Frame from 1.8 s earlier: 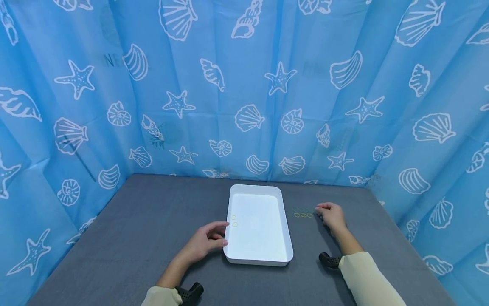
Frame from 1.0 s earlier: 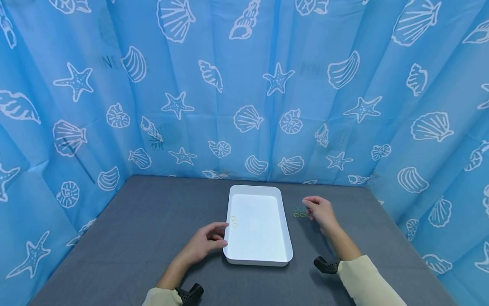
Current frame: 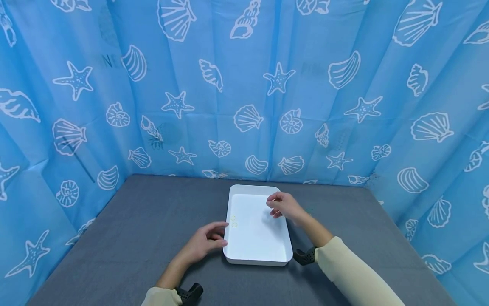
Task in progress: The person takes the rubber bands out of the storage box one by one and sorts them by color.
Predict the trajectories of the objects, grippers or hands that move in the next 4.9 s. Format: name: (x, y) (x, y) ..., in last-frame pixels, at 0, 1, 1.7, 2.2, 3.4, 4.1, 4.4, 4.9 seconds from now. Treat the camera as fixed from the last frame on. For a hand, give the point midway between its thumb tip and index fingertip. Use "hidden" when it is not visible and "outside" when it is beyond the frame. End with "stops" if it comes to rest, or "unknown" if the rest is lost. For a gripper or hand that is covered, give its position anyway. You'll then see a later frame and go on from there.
yellow rubber band: (234, 218) (234, 218) (234, 218) (234, 218) (234, 219) (236, 212) (243, 206) (265, 207)
right hand: (272, 203) (250, 218) (240, 215) (236, 216) (238, 219) (241, 210) (248, 204) (270, 204)

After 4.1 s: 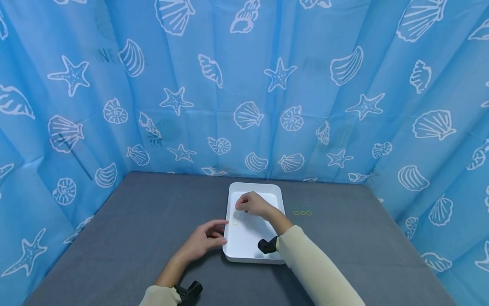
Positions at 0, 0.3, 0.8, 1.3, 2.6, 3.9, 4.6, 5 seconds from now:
yellow rubber band: (236, 210) (243, 204) (265, 205) (283, 209) (312, 215) stops
right hand: (241, 208) (248, 202) (270, 203) (288, 206) (318, 214) (321, 214) (319, 206) (306, 197)

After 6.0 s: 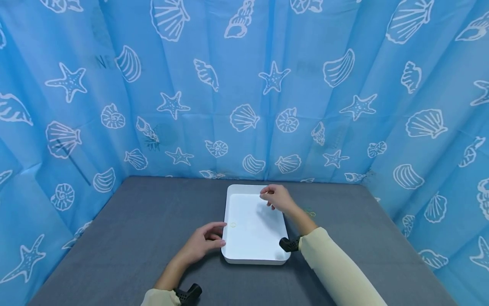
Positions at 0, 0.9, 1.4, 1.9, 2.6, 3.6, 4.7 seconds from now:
yellow rubber band: (233, 224) (233, 224) (233, 224) (233, 224) (234, 225) (248, 210) (287, 212)
right hand: (265, 196) (239, 209) (236, 220) (237, 224) (240, 225) (253, 210) (293, 209)

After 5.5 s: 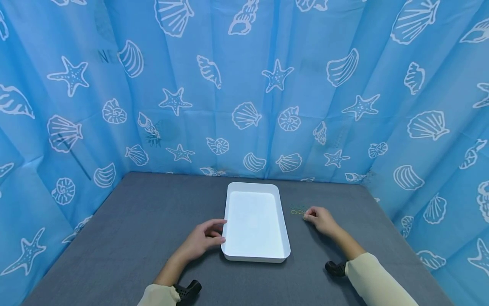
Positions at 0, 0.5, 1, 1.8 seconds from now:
yellow rubber band: (304, 218) (315, 218) (319, 215) (319, 214)
right hand: (310, 218) (320, 218) (323, 215) (324, 213)

